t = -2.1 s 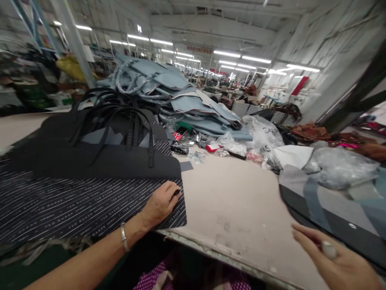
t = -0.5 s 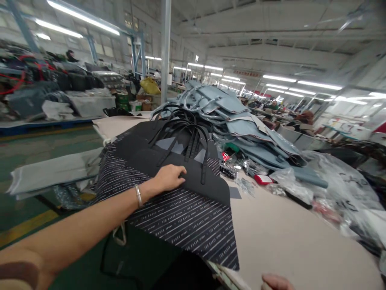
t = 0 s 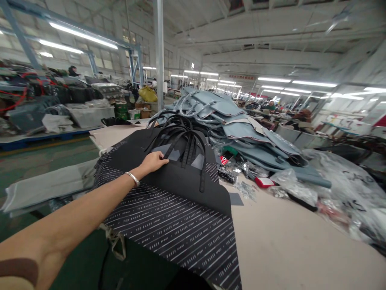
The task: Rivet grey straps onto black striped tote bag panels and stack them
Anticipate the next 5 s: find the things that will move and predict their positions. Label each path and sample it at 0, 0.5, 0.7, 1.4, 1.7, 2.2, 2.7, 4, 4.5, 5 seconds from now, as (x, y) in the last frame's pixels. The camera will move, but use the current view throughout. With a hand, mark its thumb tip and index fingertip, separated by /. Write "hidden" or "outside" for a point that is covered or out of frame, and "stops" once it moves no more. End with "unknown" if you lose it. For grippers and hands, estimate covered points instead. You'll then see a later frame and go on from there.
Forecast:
black striped tote panel with handle: (172, 193) outside outside outside outside outside outside (252, 277) (240, 284) (233, 289)
small black cylindrical piece: (189, 194) (202, 209) (208, 215) (230, 229) hidden hidden hidden hidden outside outside
left hand: (169, 160)/(164, 161) (219, 212)/(203, 212) (220, 225)/(213, 218) (230, 247)/(228, 233) (234, 248)/(228, 234) (247, 261)/(243, 262) (254, 267)/(243, 267) unknown

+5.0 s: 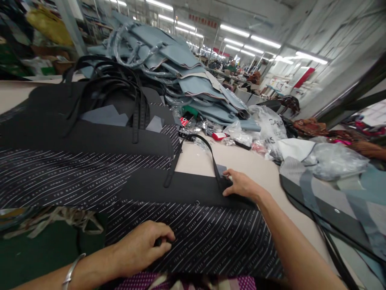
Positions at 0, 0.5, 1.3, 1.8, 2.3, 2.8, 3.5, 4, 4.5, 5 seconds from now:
black striped tote panel with handle: (190, 213) (194, 206) (202, 214) (201, 206) (197, 208) (199, 213) (198, 214) (196, 214) (198, 215) (200, 214)
white-wrapped metal hand tool: hidden hidden (261, 222) (212, 151) (207, 155) (219, 180) (210, 184) (211, 182) (218, 174) (219, 185)
small black cylindrical piece: (159, 241) (119, 195) hidden hidden hidden hidden hidden hidden hidden hidden
left hand: (166, 247)/(173, 247) (147, 194)/(148, 192) (195, 203)/(204, 196) stops
right hand: (225, 194)/(222, 175) (239, 186)/(244, 180) (263, 222)/(249, 215) (204, 156)/(203, 154) (196, 155)/(197, 155) (208, 182)/(207, 185) (208, 188)/(202, 191) (206, 188)/(203, 187) (208, 177)/(206, 178) (237, 164)/(234, 169)

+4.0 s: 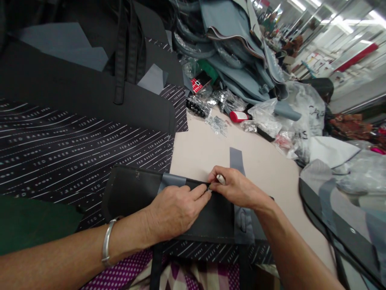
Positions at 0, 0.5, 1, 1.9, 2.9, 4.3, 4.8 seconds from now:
black striped tote panel with handle: (196, 220) (199, 224) (205, 224) (199, 218) (182, 235) hidden outside
white-wrapped metal hand tool: (222, 180) (238, 176) (235, 190) (229, 190) (187, 189) outside outside
right hand: (213, 186)/(210, 184) (222, 175)/(218, 175) (273, 168)/(264, 173) (270, 170)/(257, 178) (170, 176)/(172, 188) outside outside

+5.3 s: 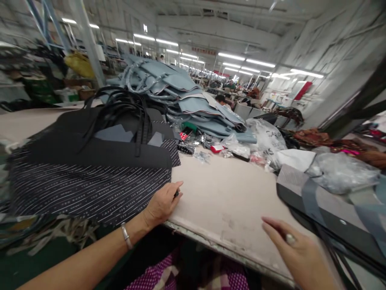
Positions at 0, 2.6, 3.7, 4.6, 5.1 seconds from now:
black striped tote panel with handle: (93, 169) (185, 230) (187, 246) (188, 231) (187, 229)
white-wrapped metal hand tool: (290, 239) outside (221, 239) (241, 221) (264, 231)
left hand: (179, 194)/(183, 185) (198, 196)/(192, 194) (199, 213)/(201, 219) unknown
right hand: (267, 228)/(264, 225) (251, 265)/(249, 262) (208, 234)/(204, 236) (220, 214)/(227, 203) (247, 219)/(248, 222)

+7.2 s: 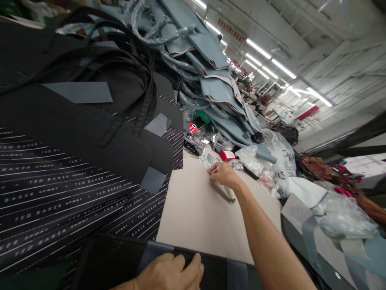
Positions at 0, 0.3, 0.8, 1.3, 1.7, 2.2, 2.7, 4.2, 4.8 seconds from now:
white-wrapped metal hand tool: (224, 185) (241, 222) (222, 257) (217, 252) outside (231, 269) (230, 277) (194, 261) outside
right hand: (209, 176)/(210, 173) (220, 211)/(215, 203) (216, 268)/(207, 263) (211, 260)/(201, 258) (277, 258)/(270, 252) (270, 247)/(264, 253) (274, 258)/(263, 269) (188, 251)/(183, 259) (224, 259)/(214, 268)

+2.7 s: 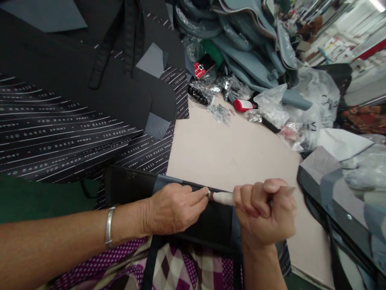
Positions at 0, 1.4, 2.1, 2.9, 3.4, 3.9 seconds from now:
black striped tote panel with handle: (194, 223) (187, 225) (182, 233) (196, 218) hidden outside
white-wrapped metal hand tool: (232, 198) (197, 187) (218, 203) (245, 272) outside hidden
left hand: (201, 208)/(207, 199) (197, 208)/(195, 207) (199, 209)/(195, 211) (201, 203)/(198, 210) unknown
right hand: (285, 185)/(270, 192) (190, 178)/(187, 185) (225, 179)/(214, 186) (236, 270)/(243, 233) outside unknown

